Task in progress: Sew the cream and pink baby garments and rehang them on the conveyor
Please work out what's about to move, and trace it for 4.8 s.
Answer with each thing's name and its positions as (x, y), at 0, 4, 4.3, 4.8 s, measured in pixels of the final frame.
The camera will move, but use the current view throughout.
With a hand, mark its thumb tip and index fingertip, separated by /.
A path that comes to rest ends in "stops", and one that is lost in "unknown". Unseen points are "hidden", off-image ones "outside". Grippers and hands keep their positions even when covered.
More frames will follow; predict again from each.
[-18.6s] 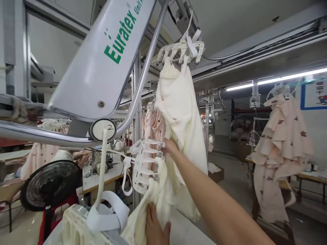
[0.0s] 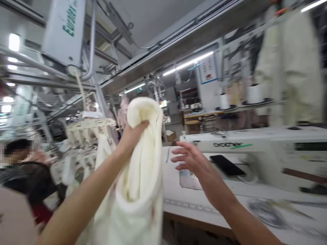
pink printed baby garment: hidden (168, 182) (178, 192) (196, 198)
left hand: (148, 122)/(145, 118) (152, 168)/(144, 150) (177, 181)/(178, 168) (191, 180)/(196, 184)
right hand: (183, 160)/(177, 150) (191, 175)/(184, 171) (192, 177)/(190, 183) (201, 182)/(198, 180)

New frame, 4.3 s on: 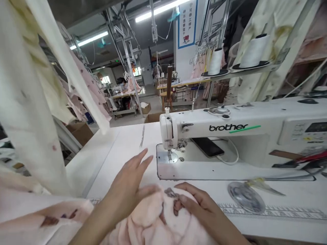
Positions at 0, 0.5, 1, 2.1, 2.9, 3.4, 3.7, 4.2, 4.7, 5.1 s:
pink printed baby garment: (156, 221) (182, 220) (175, 235) (168, 217) (171, 201) (172, 199) (171, 194) (171, 196) (172, 198) (172, 200)
left hand: (153, 193)/(154, 167) (173, 187)/(179, 189) (168, 196)/(174, 202) (167, 177)/(170, 175) (168, 160)/(168, 161) (167, 157)/(169, 159) (167, 155)/(167, 158) (166, 155)/(168, 156) (166, 154)/(167, 155) (165, 153)/(167, 153)
right hand: (179, 192)/(174, 198) (188, 191)/(183, 184) (171, 189)/(176, 198) (170, 178)/(169, 186) (175, 160)/(177, 163) (178, 158)/(178, 161) stops

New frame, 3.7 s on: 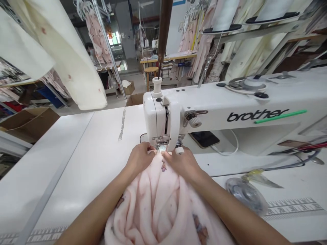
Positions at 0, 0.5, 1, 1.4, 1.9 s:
left hand: (153, 151)/(153, 154) (151, 151)/(154, 151) (151, 148)/(152, 149) stops

